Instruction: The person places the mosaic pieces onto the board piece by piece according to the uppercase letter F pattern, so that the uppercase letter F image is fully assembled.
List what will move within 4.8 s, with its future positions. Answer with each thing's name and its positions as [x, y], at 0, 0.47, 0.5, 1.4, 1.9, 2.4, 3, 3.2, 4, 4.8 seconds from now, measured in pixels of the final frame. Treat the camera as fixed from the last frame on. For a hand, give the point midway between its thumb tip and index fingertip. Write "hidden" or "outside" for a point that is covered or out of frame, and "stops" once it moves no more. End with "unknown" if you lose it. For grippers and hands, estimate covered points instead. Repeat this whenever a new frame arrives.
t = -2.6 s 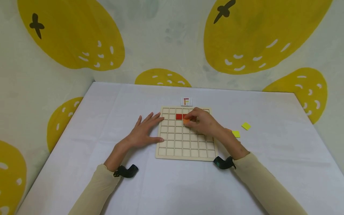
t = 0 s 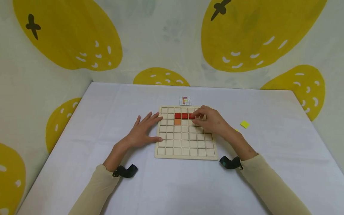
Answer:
orange square tile: [226, 129] [226, 129] [226, 129] [226, 129] [226, 129] [226, 129] [226, 129] [226, 129] [221, 128] [212, 121]
right hand: [196, 120] [203, 120] [204, 120] [215, 121] [220, 124] [225, 125] [231, 127] [231, 128] [228, 130] [218, 123]

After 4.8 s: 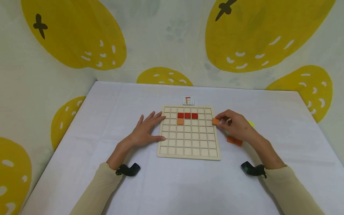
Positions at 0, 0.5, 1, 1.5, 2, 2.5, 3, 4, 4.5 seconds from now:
orange square tile: [216, 121] [206, 120] [200, 121] [195, 121] [189, 122] [184, 125] [182, 128] stops
right hand: [221, 123] [210, 121] [203, 123] [197, 122] [192, 124] [186, 127] [184, 129] stops

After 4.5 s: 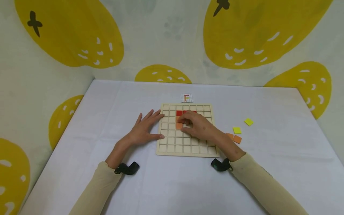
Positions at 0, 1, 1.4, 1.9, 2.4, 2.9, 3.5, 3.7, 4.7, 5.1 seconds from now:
right hand: [182, 127] [183, 126] [184, 126] [195, 123] [206, 123] [213, 123] [220, 126] [222, 127] [229, 134] [231, 135]

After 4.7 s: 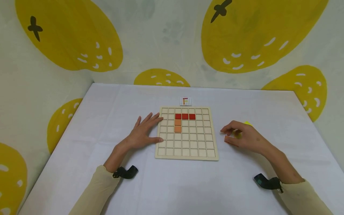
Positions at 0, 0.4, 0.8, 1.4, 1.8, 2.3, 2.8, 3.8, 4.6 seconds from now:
orange square tile: [228, 140] [228, 140] [228, 138] [224, 135] [220, 130] [212, 126] [205, 125] [193, 126] [185, 129]
right hand: [227, 137] [230, 138] [230, 139] [228, 137] [224, 132] [216, 128] [208, 126] [196, 128] [188, 131]

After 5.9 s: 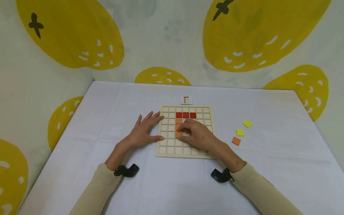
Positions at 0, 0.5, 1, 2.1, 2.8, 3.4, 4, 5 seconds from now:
right hand: [181, 137] [181, 136] [187, 133] [203, 132] [221, 134] [232, 137] [243, 140] [237, 142]

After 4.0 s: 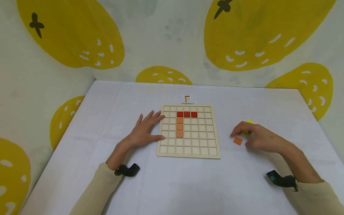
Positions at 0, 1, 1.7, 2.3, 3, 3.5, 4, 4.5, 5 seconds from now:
orange square tile: [238, 141] [235, 140] [228, 132] [215, 128] [203, 127] [196, 128] [189, 130] [183, 133] [181, 136]
right hand: [244, 140] [238, 142] [231, 134] [218, 129] [206, 129] [197, 130] [191, 133] [185, 135] [183, 139]

